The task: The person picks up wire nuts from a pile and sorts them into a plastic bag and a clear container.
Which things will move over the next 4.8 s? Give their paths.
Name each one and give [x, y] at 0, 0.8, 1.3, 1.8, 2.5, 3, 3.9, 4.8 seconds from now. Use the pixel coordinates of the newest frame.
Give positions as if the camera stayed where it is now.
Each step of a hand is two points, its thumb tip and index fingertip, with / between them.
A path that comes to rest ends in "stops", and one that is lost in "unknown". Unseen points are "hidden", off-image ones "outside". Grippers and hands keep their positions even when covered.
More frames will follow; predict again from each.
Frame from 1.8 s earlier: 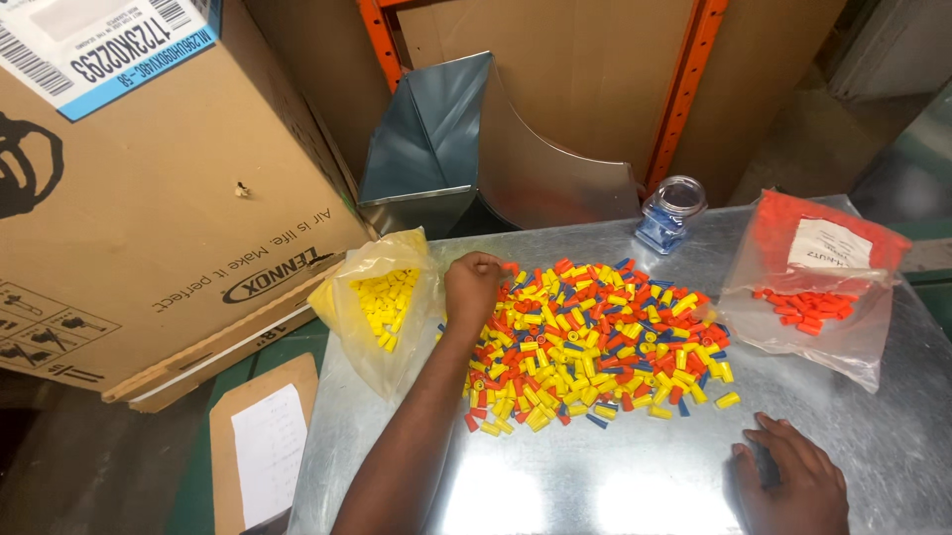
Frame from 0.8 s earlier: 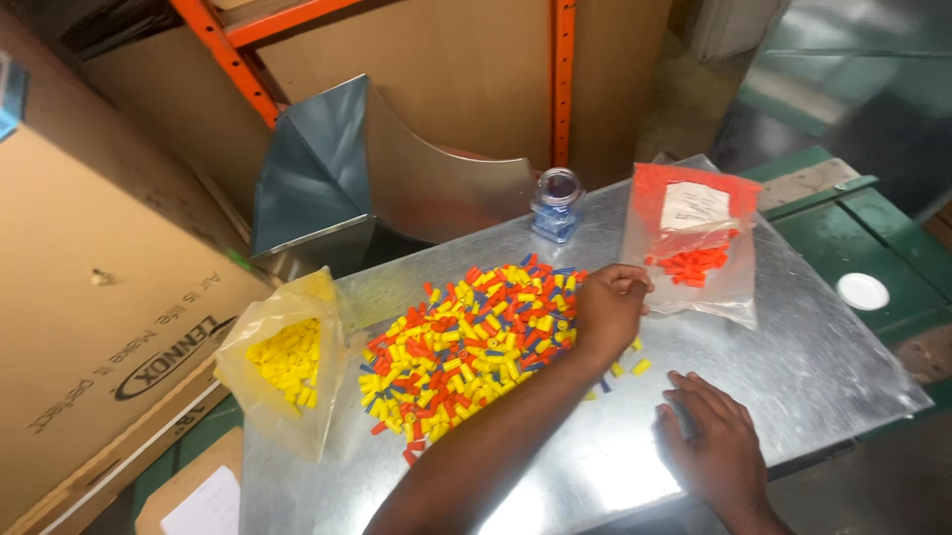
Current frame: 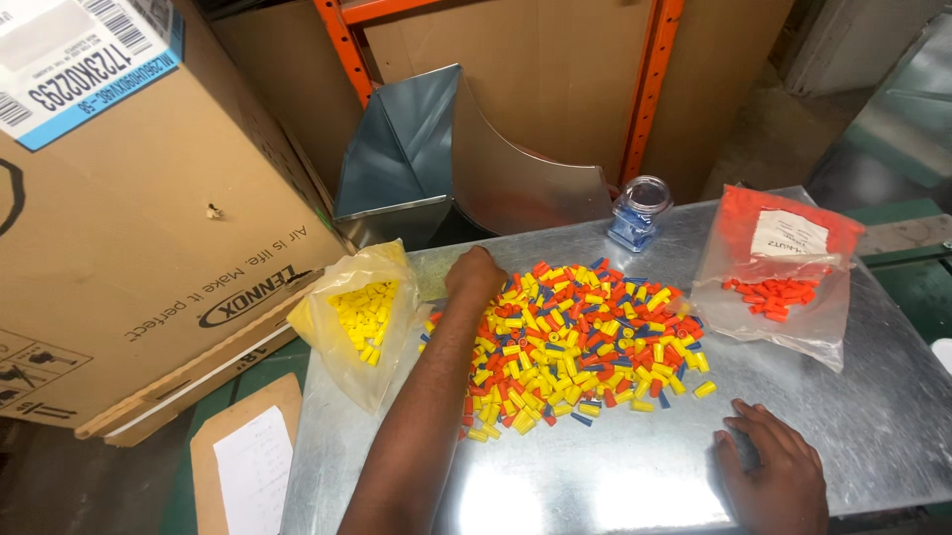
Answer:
orange wire nut: [507, 282] [724, 350] [725, 303] stops
orange wire nut: hidden hidden hidden [545, 270] [662, 316] [735, 313] hidden hidden
yellow wire nut: hidden hidden hidden hidden hidden hidden [554, 273] [469, 293]
left hand: [508, 276]/[490, 267] [735, 332]/[725, 335] [654, 281]/[667, 283] [543, 278]/[553, 266] [656, 311]/[650, 308] [737, 305]/[734, 299] [550, 275]/[562, 266] [472, 294]/[471, 290]

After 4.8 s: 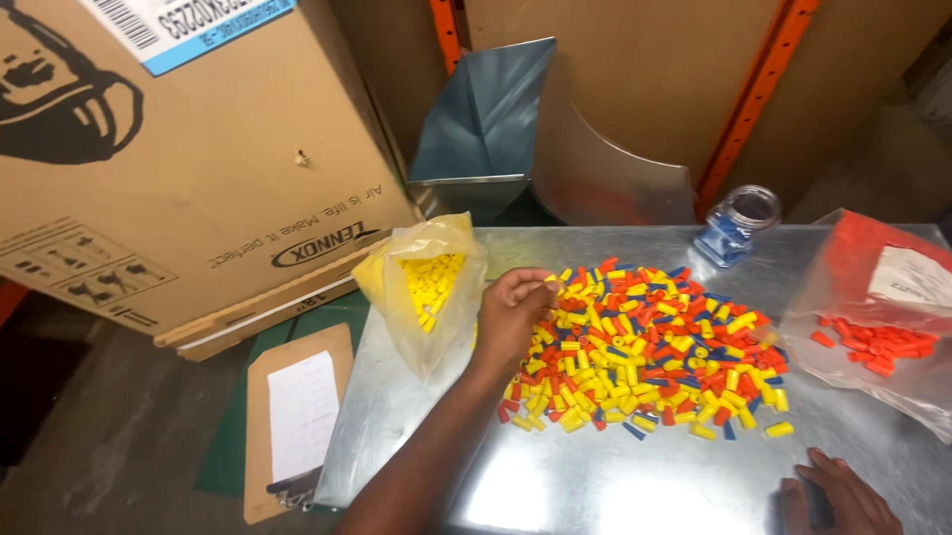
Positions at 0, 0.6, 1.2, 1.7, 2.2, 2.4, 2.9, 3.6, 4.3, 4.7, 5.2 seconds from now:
orange wire nut: hidden hidden hidden [598, 252] [830, 372] [894, 343] hidden hidden hidden hidden hidden
orange wire nut: hidden hidden hidden hidden hidden hidden hidden [625, 271] [855, 366] hidden hidden
left hand: [556, 281]/[553, 276] [484, 276]/[478, 259] [594, 271]/[588, 260] [589, 245]/[595, 250] [832, 362]/[819, 360] [890, 343]/[885, 339] [653, 248]/[659, 246] [629, 258]/[621, 257] [866, 353]/[846, 358] [816, 321]/[820, 320] [620, 289]/[619, 274]
right hand: [789, 478]/[797, 465] [794, 481]/[797, 462] [801, 481]/[803, 472] [798, 485]/[801, 474] [804, 492]/[805, 476] [805, 491]/[804, 475] [806, 490]/[806, 474] [804, 485]/[804, 474] [805, 489]/[807, 475] [804, 488]/[806, 474] [800, 478]/[802, 467]

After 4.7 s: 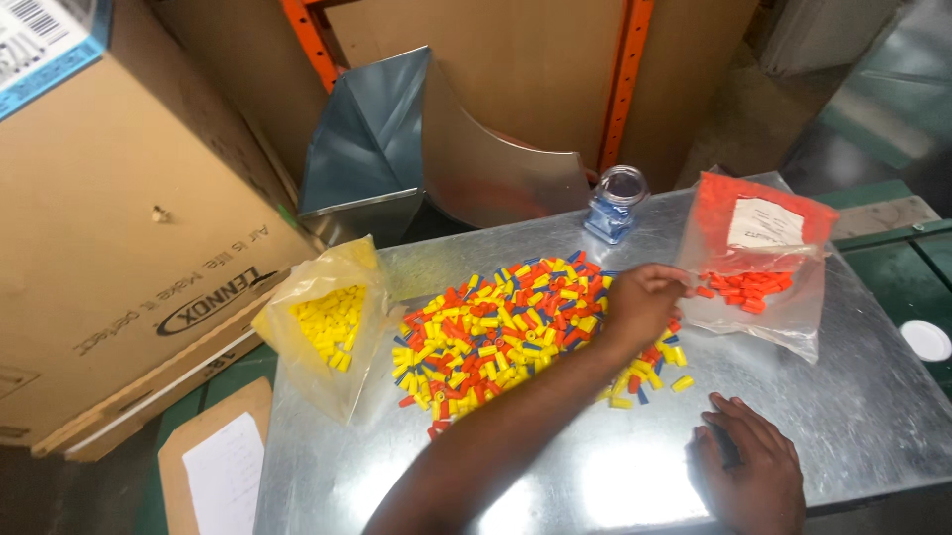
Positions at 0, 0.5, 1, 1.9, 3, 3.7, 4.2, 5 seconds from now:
orange wire nut: hidden hidden [515, 272] [727, 323] hidden hidden hidden hidden
left hand: [681, 282]/[685, 280] [517, 286]/[515, 271] [516, 285]/[516, 284] [728, 315]/[714, 318] [529, 258]/[528, 243] [609, 175]/[606, 185] [538, 218]/[542, 223] [504, 272]/[497, 265]

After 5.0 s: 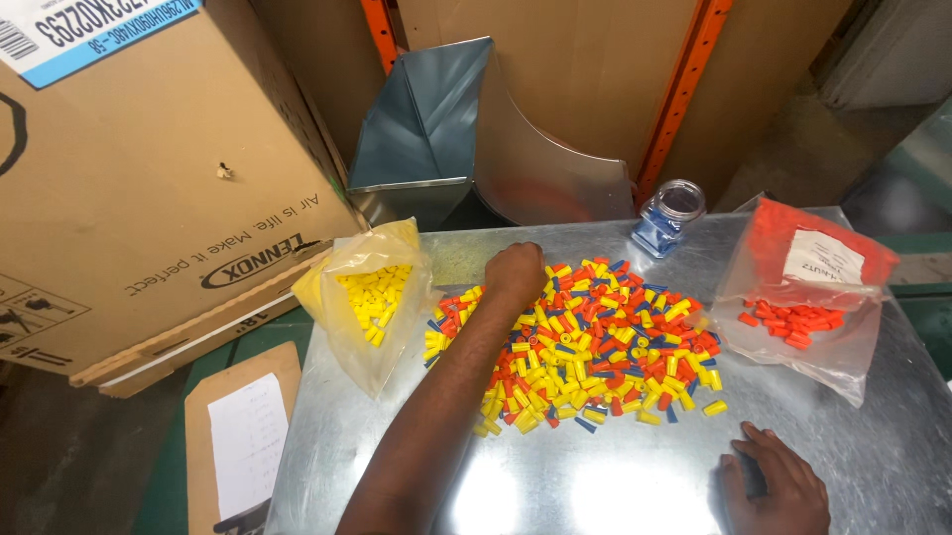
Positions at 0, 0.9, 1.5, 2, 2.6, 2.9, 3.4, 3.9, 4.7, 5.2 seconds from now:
yellow wire nut: hidden hidden hidden hidden hidden [567, 269] [552, 262] [395, 309] hidden hidden
left hand: [545, 274]/[539, 266] [546, 274]/[539, 268] [545, 262]/[548, 263] [622, 218]/[619, 210] [614, 213]/[617, 215] [551, 266]/[563, 260] [556, 271]/[550, 264] [403, 317]/[395, 314] [512, 283]/[520, 263] [517, 267]/[513, 257]

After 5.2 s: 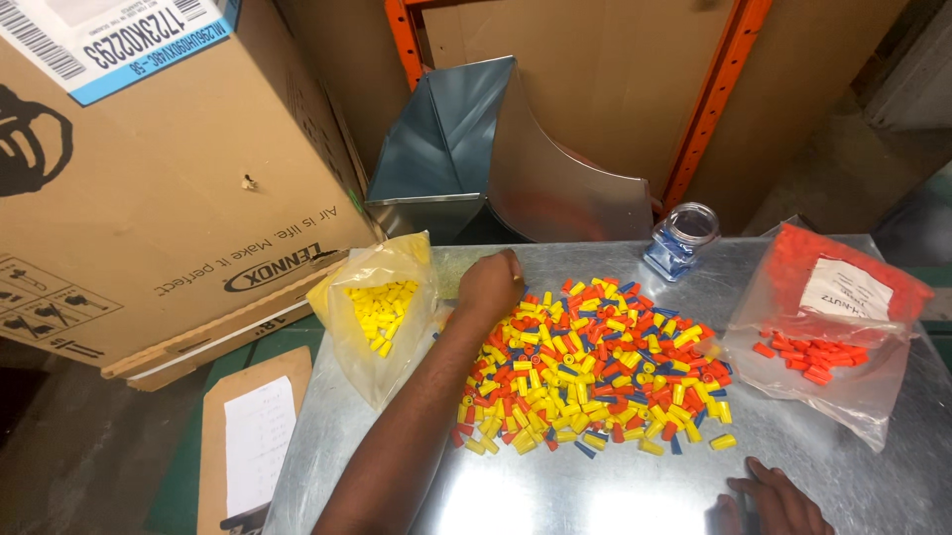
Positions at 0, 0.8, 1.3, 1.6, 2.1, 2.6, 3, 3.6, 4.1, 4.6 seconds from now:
blue wire nut: hidden hidden hidden [538, 269] [690, 220] hidden hidden hidden hidden hidden
orange wire nut: hidden hidden hidden hidden hidden hidden [569, 284] [636, 288] [812, 368] hidden
left hand: [522, 284]/[519, 274] [461, 295]/[454, 278] [531, 284]/[524, 272] [542, 261]/[541, 268] [678, 209]/[686, 210] [588, 242]/[593, 257] [563, 285]/[572, 277] [625, 284]/[633, 287] [820, 359]/[804, 347] [624, 281]/[629, 274]

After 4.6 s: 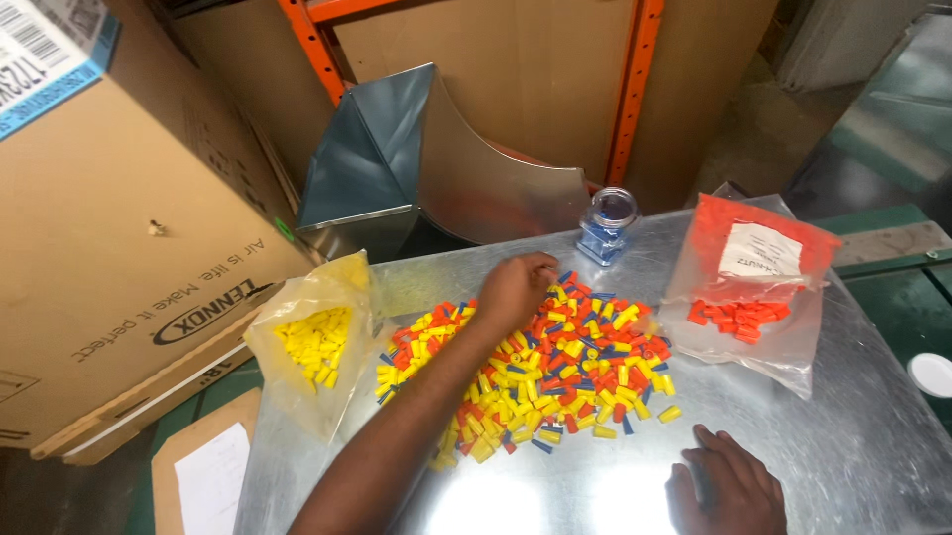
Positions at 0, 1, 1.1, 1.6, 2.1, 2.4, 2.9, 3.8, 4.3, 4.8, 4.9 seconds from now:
yellow wire nut: hidden [482, 282] [446, 301] hidden hidden hidden hidden hidden hidden hidden hidden
yellow wire nut: hidden hidden hidden hidden [468, 313] [466, 306] [426, 325] hidden hidden hidden hidden
yellow wire nut: hidden hidden hidden hidden hidden hidden hidden hidden [419, 322] [388, 350] [335, 355]
left hand: [556, 275]/[561, 268] [469, 278]/[476, 285] [427, 297]/[433, 304] [379, 326]/[371, 314] [463, 322]/[473, 301] [468, 309]/[467, 300] [418, 333]/[426, 332] [426, 336]/[423, 306] [416, 338]/[415, 312] [384, 355]/[387, 354] [348, 354]/[344, 347]

